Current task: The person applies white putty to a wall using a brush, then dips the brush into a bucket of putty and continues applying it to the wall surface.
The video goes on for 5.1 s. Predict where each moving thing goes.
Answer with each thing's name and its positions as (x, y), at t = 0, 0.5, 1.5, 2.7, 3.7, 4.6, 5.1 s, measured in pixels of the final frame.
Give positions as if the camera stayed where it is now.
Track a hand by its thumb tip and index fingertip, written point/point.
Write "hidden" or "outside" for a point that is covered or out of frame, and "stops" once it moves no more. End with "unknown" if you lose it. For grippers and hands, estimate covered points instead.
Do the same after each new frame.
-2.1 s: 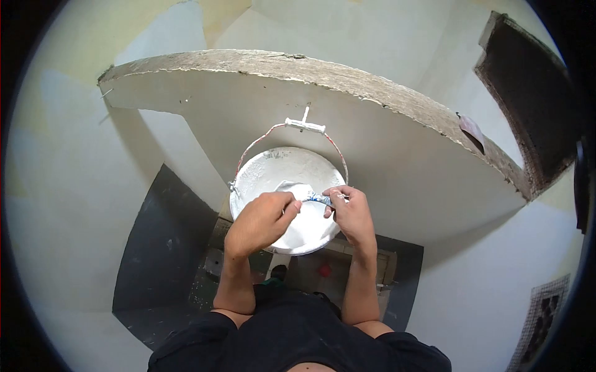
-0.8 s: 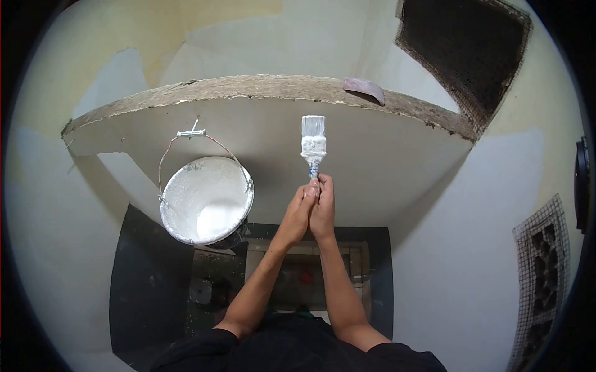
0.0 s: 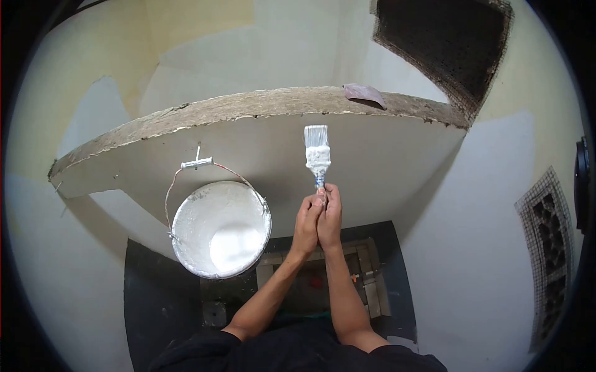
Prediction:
paintbrush with blue handle: (319, 165) (318, 173) (312, 154) (324, 194) (330, 189) (345, 180) (328, 189)
left hand: (316, 200)/(325, 199) (320, 200)/(328, 204) (312, 189)/(322, 191) (326, 209)/(332, 213) (333, 204)/(338, 210) (350, 205)/(352, 206) (334, 208)/(336, 215)
right hand: (320, 191)/(318, 189) (321, 193)/(321, 193) (315, 179)/(314, 179) (327, 207)/(324, 213) (332, 203)/(326, 207) (349, 200)/(343, 201) (333, 204)/(330, 208)

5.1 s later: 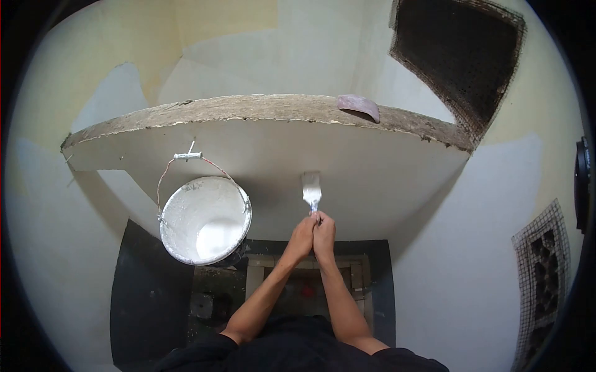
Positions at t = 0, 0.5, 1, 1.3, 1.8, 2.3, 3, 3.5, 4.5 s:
paintbrush with blue handle: (312, 197) (227, 192) hidden hidden hidden (197, 218) (201, 212) (258, 190) (324, 167)
left hand: (313, 217)/(317, 224) (244, 221)/(247, 232) (190, 218)/(192, 231) (191, 216)/(192, 228) (190, 219)/(191, 230) (186, 217)/(188, 228) (214, 240)/(213, 251) (265, 232)/(264, 238) (323, 192)/(330, 194)
right hand: (314, 213)/(312, 216) (243, 212)/(246, 200) (209, 227)/(211, 226) (211, 228)/(213, 229) (211, 231)/(214, 232) (208, 213)/(214, 220) (222, 224)/(217, 225) (273, 216)/(268, 212) (323, 190)/(322, 188)

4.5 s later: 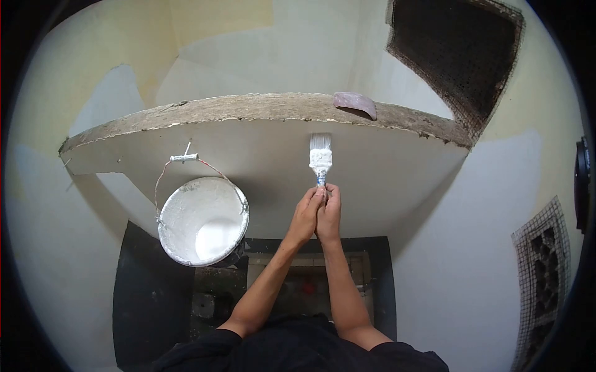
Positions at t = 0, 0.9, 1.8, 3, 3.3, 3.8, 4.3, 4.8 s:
paintbrush with blue handle: (320, 166) (321, 181) (311, 220) (314, 216) (315, 193) (297, 228) (295, 195) (286, 228)
left hand: (320, 192)/(327, 193) (319, 206)/(327, 210) (310, 230)/(317, 236) (313, 227)/(320, 232) (314, 220)/(322, 217) (294, 239)/(300, 242) (292, 219)/(299, 216) (285, 238)/(291, 243)
right hand: (320, 189)/(319, 187) (321, 204)/(321, 202) (311, 230)/(310, 233) (314, 226)/(313, 227) (317, 215)/(314, 215) (297, 237)/(293, 239) (296, 215)/(293, 214) (288, 236)/(284, 240)

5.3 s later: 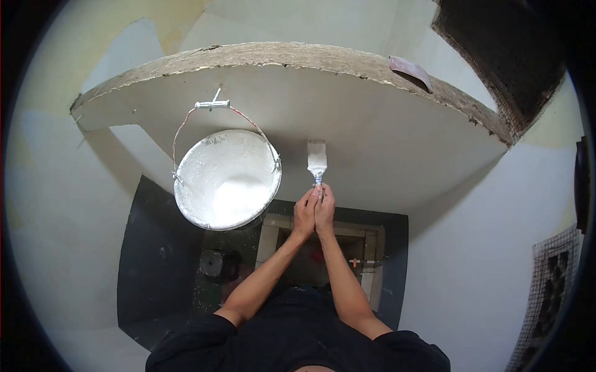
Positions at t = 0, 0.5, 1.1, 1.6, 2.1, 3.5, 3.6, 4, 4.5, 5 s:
paintbrush with blue handle: (318, 167) (313, 191) (342, 168) (337, 193) (355, 160) hidden hidden (224, 183) (214, 168) (233, 172)
left hand: (315, 192)/(321, 191) (309, 201)/(312, 206) (338, 193)/(343, 190) (334, 204)/(334, 212) (363, 199)/(359, 200) (202, 168)/(211, 170) (202, 168)/(210, 171) (196, 168)/(205, 171) (204, 180)/(213, 186) (249, 216)/(252, 223)
right hand: (318, 188)/(315, 187) (310, 203)/(304, 205) (341, 188)/(337, 187) (335, 201)/(330, 203) (357, 189)/(352, 186) (237, 194)/(241, 193) (237, 192)/(239, 192) (228, 176)/(238, 180) (245, 175)/(238, 183) (252, 193)/(252, 197)

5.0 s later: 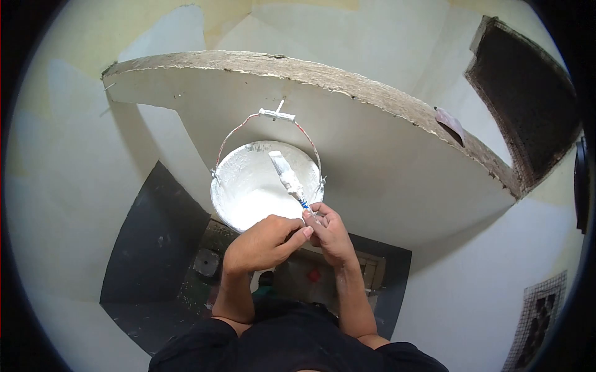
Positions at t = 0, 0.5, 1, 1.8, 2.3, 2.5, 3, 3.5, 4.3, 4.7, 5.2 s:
paintbrush with blue handle: (293, 187) (350, 196) (429, 203) (429, 178) (428, 176) (427, 185) (438, 182) (452, 183) (457, 196) (471, 201) (464, 200)
left hand: (308, 231)/(303, 238) (356, 243)/(340, 248) (422, 231)/(418, 218) (421, 204)/(418, 197) (420, 200)/(417, 193) (420, 209)/(417, 202) (433, 204)/(429, 200) (445, 206)/(442, 201) (451, 215)/(447, 212) (459, 218)/(458, 227) (459, 218)/(454, 228)
right hand: (307, 210)/(304, 214) (363, 216)/(347, 225) (430, 223)/(417, 225) (425, 198)/(412, 201) (425, 195)/(411, 198) (424, 204)/(411, 206) (436, 199)/(423, 202) (450, 201)/(437, 203) (455, 211)/(443, 215) (462, 221)/(466, 213) (456, 219)/(460, 211)

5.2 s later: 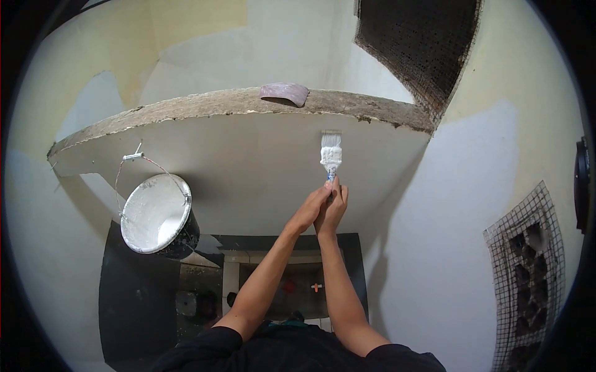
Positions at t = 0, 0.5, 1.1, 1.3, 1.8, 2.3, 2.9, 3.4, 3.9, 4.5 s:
paintbrush with blue handle: (332, 161) (327, 165) (303, 200) (279, 167) (269, 169) (276, 210) (266, 169) (276, 208) (280, 152) (286, 211)
left hand: (328, 183)/(335, 195) (333, 190)/(339, 197) (309, 226)/(316, 231) (287, 202)/(294, 204) (269, 196)/(278, 204) (275, 223)/(286, 232) (268, 196)/(278, 202) (276, 225)/(285, 233) (283, 185)/(289, 192) (287, 224)/(296, 232)
right hand: (327, 185)/(335, 174) (328, 187)/(330, 180) (303, 222)/(305, 217) (280, 195)/(287, 181) (267, 191)/(270, 188) (279, 223)/(278, 227) (265, 191)/(268, 194) (278, 224)/(277, 228) (278, 178)/(284, 170) (290, 224)/(290, 229)

